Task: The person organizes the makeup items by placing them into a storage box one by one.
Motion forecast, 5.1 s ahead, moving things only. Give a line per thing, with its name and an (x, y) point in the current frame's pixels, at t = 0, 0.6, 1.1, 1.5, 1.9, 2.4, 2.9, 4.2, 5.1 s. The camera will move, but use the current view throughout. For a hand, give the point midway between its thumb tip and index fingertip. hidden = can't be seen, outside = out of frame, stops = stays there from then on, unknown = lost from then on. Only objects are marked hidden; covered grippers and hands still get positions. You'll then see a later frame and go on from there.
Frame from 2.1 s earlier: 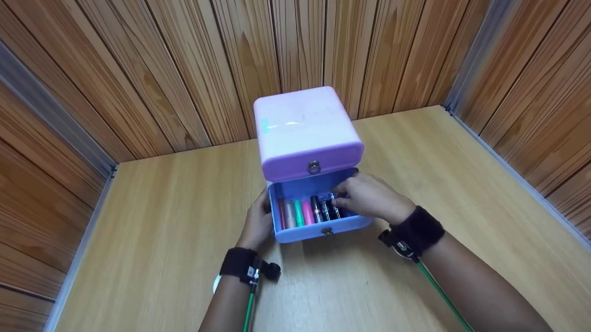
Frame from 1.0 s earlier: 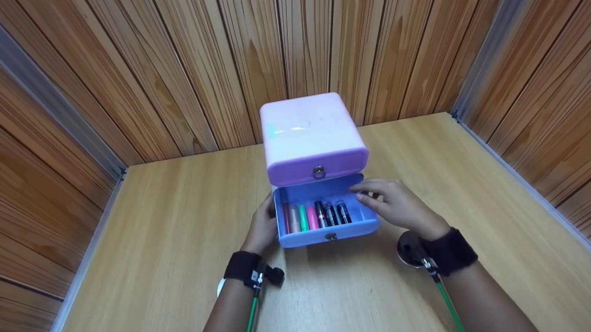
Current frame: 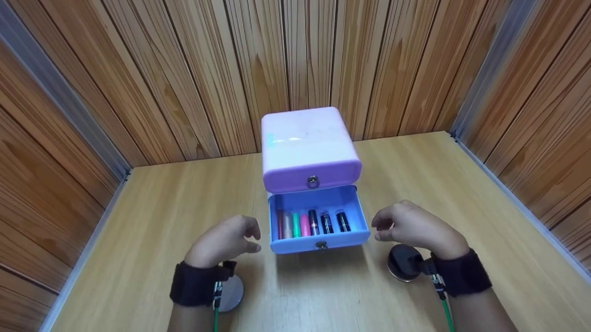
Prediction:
blue plastic drawer: (317, 223) (317, 223) (317, 223) (318, 221) (317, 219) (315, 209) (313, 203) (312, 198) (312, 198)
black lipstick tube with clear cap: (343, 220) (343, 220) (343, 220) (343, 220) (344, 217) (342, 199) hidden hidden hidden
left hand: (264, 245) (278, 258) (281, 258) (284, 253) (281, 248) (277, 228) (278, 218) (296, 225) (317, 228)
right hand: (377, 234) (372, 248) (370, 234) (356, 206) (354, 207) (353, 209) (352, 207) (350, 203) (358, 198)

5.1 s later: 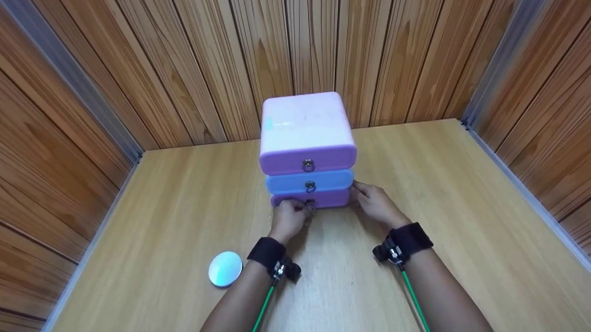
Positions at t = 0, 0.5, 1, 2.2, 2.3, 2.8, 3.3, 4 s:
purple plastic drawer: (310, 199) (311, 204) (313, 218) (315, 227) stops
round shiny silver compact: (225, 268) (225, 268) (225, 268) (225, 268) (225, 268) (228, 266) (230, 265) (236, 244)
left hand: (314, 212) (316, 219) (317, 246) (295, 270) (280, 267) (246, 264) (245, 265) (248, 241)

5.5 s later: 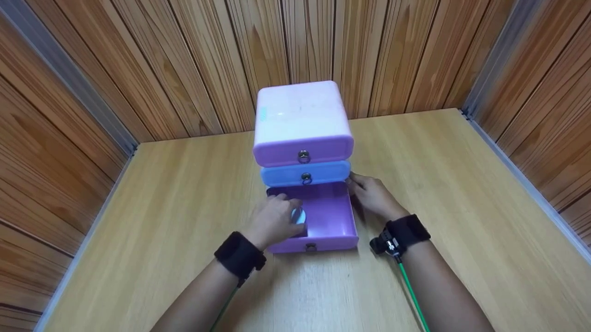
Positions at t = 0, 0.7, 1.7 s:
round shiny silver compact: (295, 216) (298, 225) (297, 228)
left hand: (308, 217) (303, 232) (305, 225)

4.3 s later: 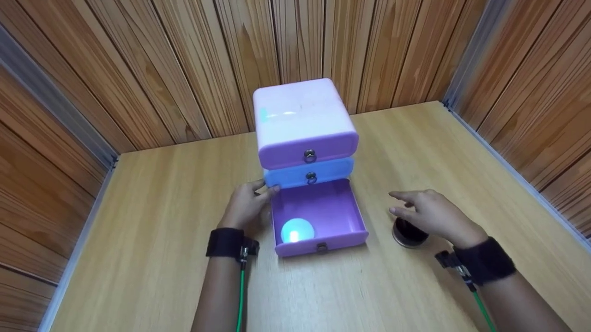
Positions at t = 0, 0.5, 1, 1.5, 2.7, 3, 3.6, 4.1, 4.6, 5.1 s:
round black-lidded jar: (410, 231) (409, 230) (407, 229) (396, 211) (339, 214) (337, 218) stops
right hand: (393, 201) (407, 227) (407, 228) (394, 209) (335, 213) (333, 219) (333, 224) stops

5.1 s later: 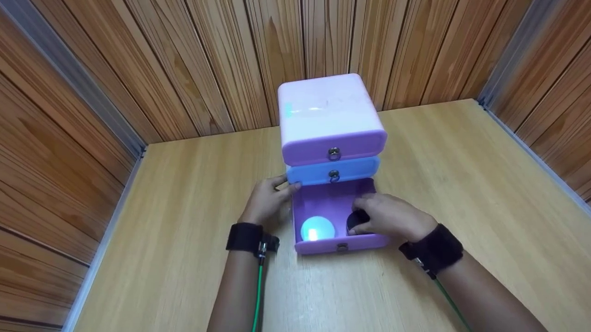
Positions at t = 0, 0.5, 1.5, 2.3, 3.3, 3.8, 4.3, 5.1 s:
purple plastic drawer: (339, 218) (339, 218) (339, 218) (338, 214) (336, 208) (334, 202) (334, 196) (333, 191)
round shiny silver compact: (318, 230) (318, 230) (318, 230) (316, 225) (313, 212) (313, 201) hidden hidden
round black-lidded jar: (360, 222) (361, 224) (361, 224) (359, 218) (355, 206) (352, 194) hidden hidden
right hand: (357, 226) (370, 219) (360, 258) (359, 245) (346, 232) (342, 218) (344, 201) (349, 191)

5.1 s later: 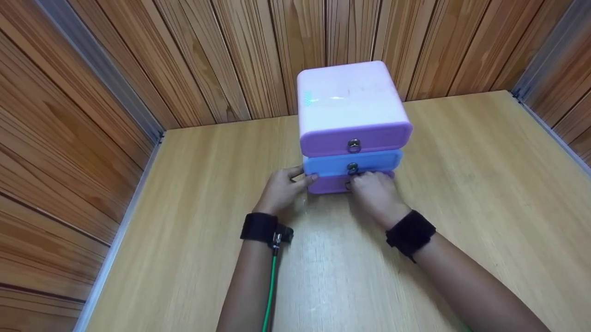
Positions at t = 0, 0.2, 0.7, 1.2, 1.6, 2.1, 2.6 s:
left hand: (317, 170) (317, 170) (318, 171) (314, 165) (274, 141) (276, 152) (272, 158)
right hand: (367, 184) (366, 185) (362, 183) (443, 149) (481, 123) (453, 134) (450, 136)

